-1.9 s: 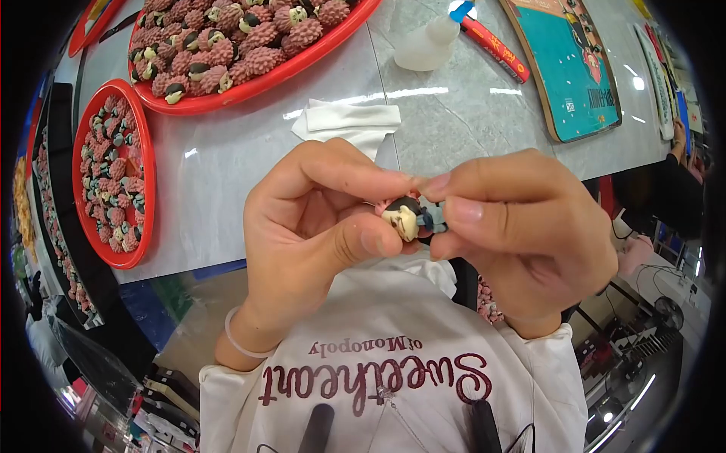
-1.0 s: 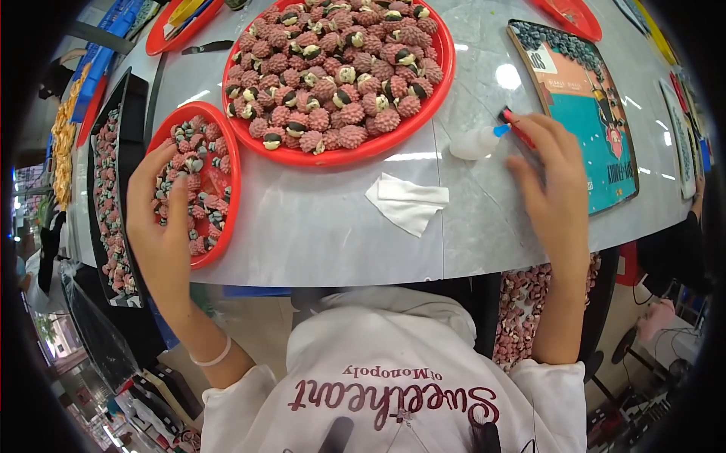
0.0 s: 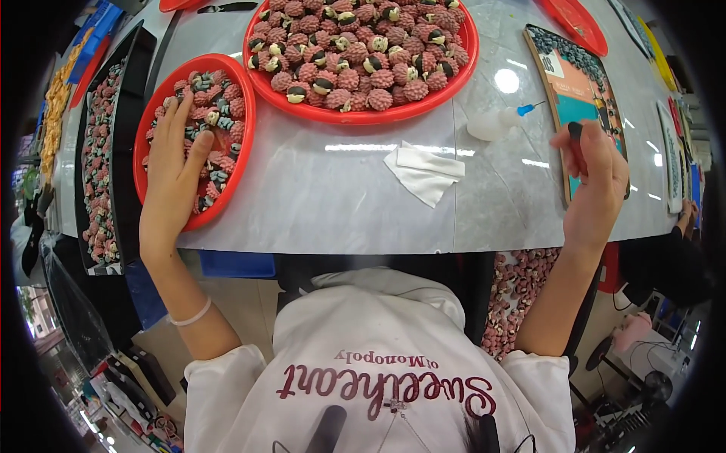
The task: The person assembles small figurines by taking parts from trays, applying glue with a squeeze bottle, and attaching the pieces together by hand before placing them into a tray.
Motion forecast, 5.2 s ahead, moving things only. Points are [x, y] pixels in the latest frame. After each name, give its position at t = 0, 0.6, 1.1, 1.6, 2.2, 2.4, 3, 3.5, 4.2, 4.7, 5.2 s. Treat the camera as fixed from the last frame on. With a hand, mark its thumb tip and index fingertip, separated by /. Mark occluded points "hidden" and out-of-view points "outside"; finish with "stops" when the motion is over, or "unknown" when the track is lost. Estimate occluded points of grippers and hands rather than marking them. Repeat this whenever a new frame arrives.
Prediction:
red lighter: [577, 147] [571, 125] [575, 137] [557, 123] [557, 122] [557, 120] [543, 128] stops
glue squeeze bottle with blue needle tip: [491, 122] [491, 122] [491, 122] [491, 122] [491, 122] [491, 122] [491, 122] [519, 140] [523, 157] stops
left hand: [205, 131]/[186, 96] [202, 161]/[180, 122] [202, 163]/[179, 124] unknown
right hand: [592, 122]/[559, 135] [580, 121]/[557, 115] [581, 109]/[560, 129] [567, 93]/[547, 112] [564, 92]/[542, 103] [567, 91]/[543, 100] [537, 136]/[539, 102] [528, 138]/[514, 113] [527, 153]/[516, 130] [527, 155]/[518, 136] [520, 157]/[507, 135]

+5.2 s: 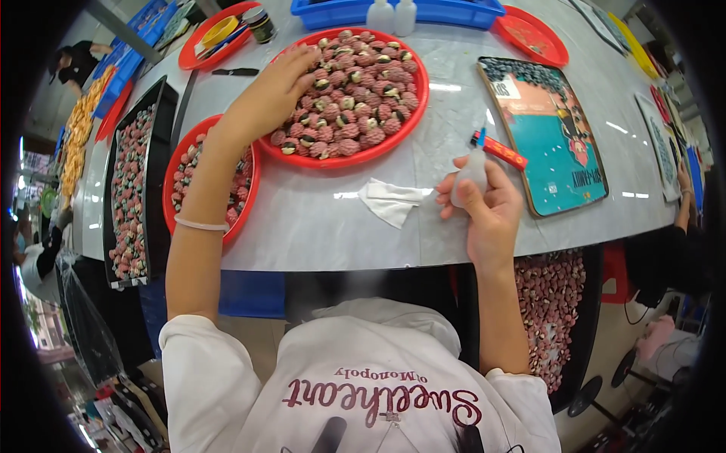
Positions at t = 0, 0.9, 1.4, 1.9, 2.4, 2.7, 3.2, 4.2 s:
red lighter: [501, 152] [501, 152] [501, 152] [501, 152] [501, 152] [501, 152] [501, 152] [520, 141]
glue squeeze bottle with blue needle tip: [470, 179] [482, 175] [463, 176] [460, 179] [460, 179] [455, 177] [484, 157] [462, 148]
pink-haired figurine head: hidden hidden [318, 210] [357, 222] [363, 210] [366, 206] [371, 212] [375, 216]
left hand: [310, 77]/[317, 54] [304, 67]/[308, 56] [311, 213]/[319, 197] [355, 230]/[363, 212] [360, 214]/[368, 198] [365, 208]/[369, 196] [368, 221]/[375, 202] [373, 222]/[381, 206]
right hand: [467, 176]/[461, 162] [482, 174]/[491, 156] [465, 172]/[479, 157] [463, 176]/[479, 159] [467, 179]/[482, 165] [462, 180]/[481, 164] [497, 159]/[515, 149] [524, 123]/[513, 143]

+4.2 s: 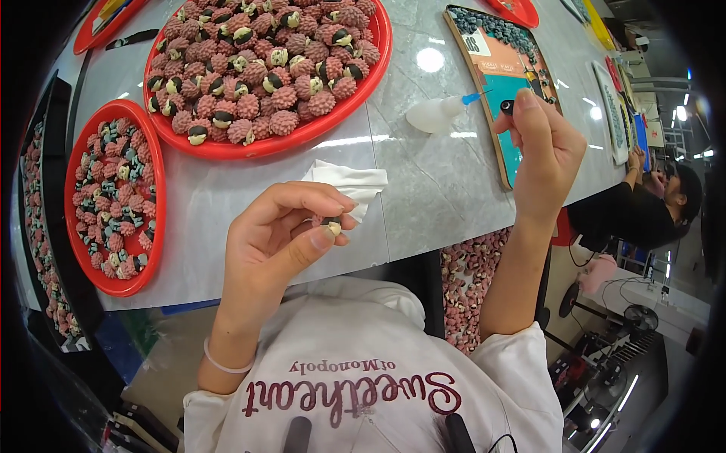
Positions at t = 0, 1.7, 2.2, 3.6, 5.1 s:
red lighter: [510, 113] [515, 116] [459, 128] stops
glue squeeze bottle with blue needle tip: [433, 114] [433, 114] [433, 114] [427, 152] [483, 198]
pink-haired figurine head: [331, 225] hidden [335, 226] hidden [347, 214]
right hand: [523, 96]/[499, 113] [521, 82]/[498, 113] [451, 127]/[462, 93] [418, 153]/[418, 136] [517, 215]/[500, 159]

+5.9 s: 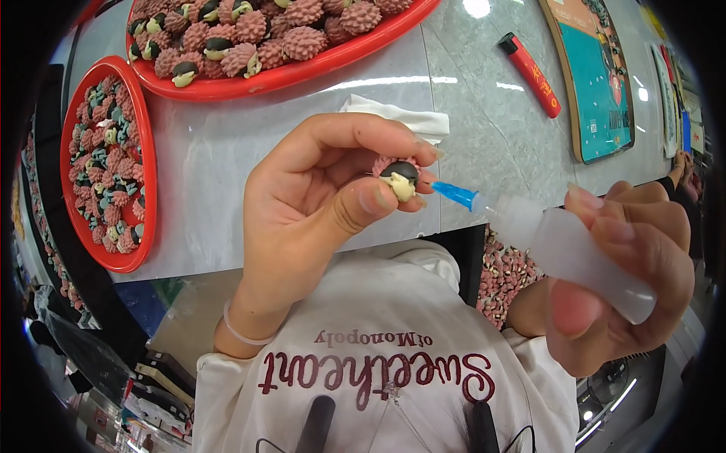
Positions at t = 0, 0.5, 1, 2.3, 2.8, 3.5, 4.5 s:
glue squeeze bottle with blue needle tip: [579, 256] [614, 131] [493, 50] [493, 50] [493, 50] [493, 50] [490, 64]
pink-haired figurine head: [398, 179] [401, 181] [381, 186] [440, 267] [447, 281] [102, 183] hidden
blue-grey figurine body: hidden hidden hidden [491, 267] [468, 277] hidden hidden
left hand: [397, 191]/[397, 135] [391, 192]/[395, 143] [380, 186]/[378, 154] [445, 298]/[420, 205] [444, 328]/[418, 245] [105, 181]/[100, 153] [320, 188]/[282, 89]
right hand: [548, 302]/[616, 208] [607, 153]/[621, 122] [565, 27]/[565, 5] [474, 301]/[512, 242] [448, 288]/[500, 287] [518, 273]/[520, 196] [499, 80]/[501, 36]

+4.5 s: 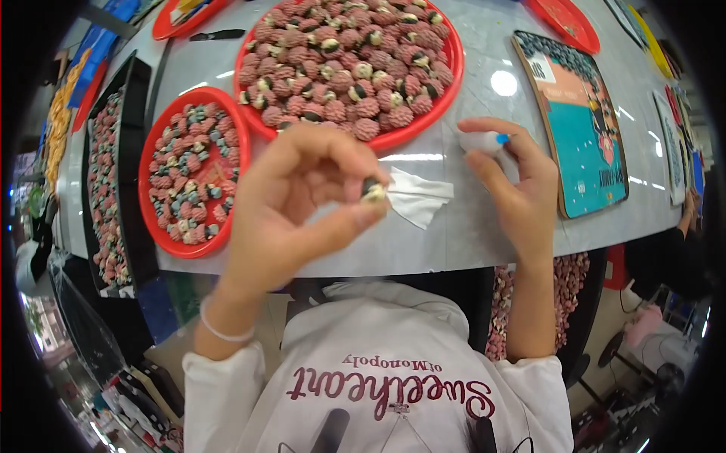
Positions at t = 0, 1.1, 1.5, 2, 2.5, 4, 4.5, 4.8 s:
glue squeeze bottle with blue needle tip: [480, 143] [521, 247] [513, 264] [550, 181] [475, 160] stops
pink-haired figurine head: [373, 191] [420, 223] [423, 228] [422, 227] [413, 228] [457, 255] [452, 259] [233, 165]
blue-grey figurine body: hidden hidden hidden hidden hidden [484, 262] [467, 260] [247, 168]
left hand: [373, 200]/[364, 149] [421, 232]/[427, 201] [425, 235]/[425, 210] [415, 233]/[421, 207] [415, 230]/[410, 216] [450, 266]/[451, 226] [442, 280]/[445, 233] [269, 180]/[263, 146]
right hand: [489, 153]/[492, 122] [505, 296]/[551, 222] [497, 322]/[560, 242] [556, 199]/[569, 173] [534, 143]/[538, 113] [468, 293]/[506, 254] [450, 279]/[478, 261] [487, 322]/[494, 239]

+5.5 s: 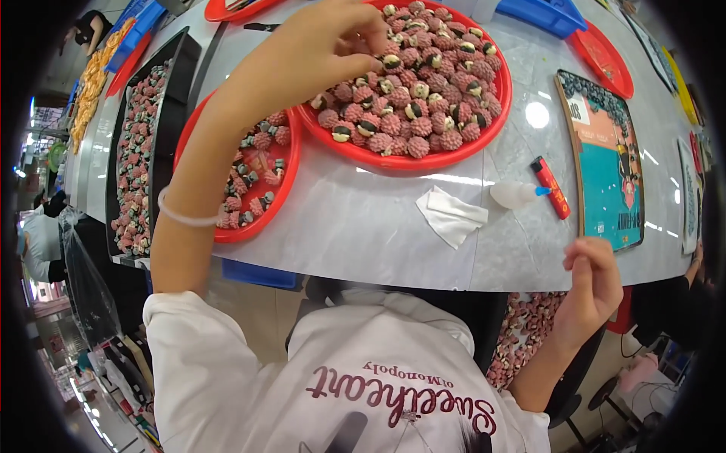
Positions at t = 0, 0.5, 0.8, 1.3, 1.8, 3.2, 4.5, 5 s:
glue squeeze bottle with blue needle tip: [513, 195] [539, 224] [569, 258] [558, 256] [548, 282] [524, 172] stops
pink-haired figurine head: hidden [456, 265] [459, 244] [463, 244] [459, 244] [460, 244] [491, 284] [480, 270]
blue-grey figurine body: hidden hidden hidden hidden hidden hidden [515, 290] [492, 273]
left hand: [382, 67]/[378, 50] [456, 274]/[459, 245] [455, 250]/[469, 222] [463, 252]/[469, 220] [458, 251]/[466, 225] [460, 247]/[459, 229] [486, 292]/[491, 257] [475, 287]/[484, 251]
right hand: [574, 257]/[574, 241] [533, 232]/[535, 202] [574, 280]/[590, 222] [574, 294]/[588, 234] [524, 331]/[568, 273] [594, 111]/[597, 103] [505, 304]/[537, 280] [478, 291]/[502, 274]

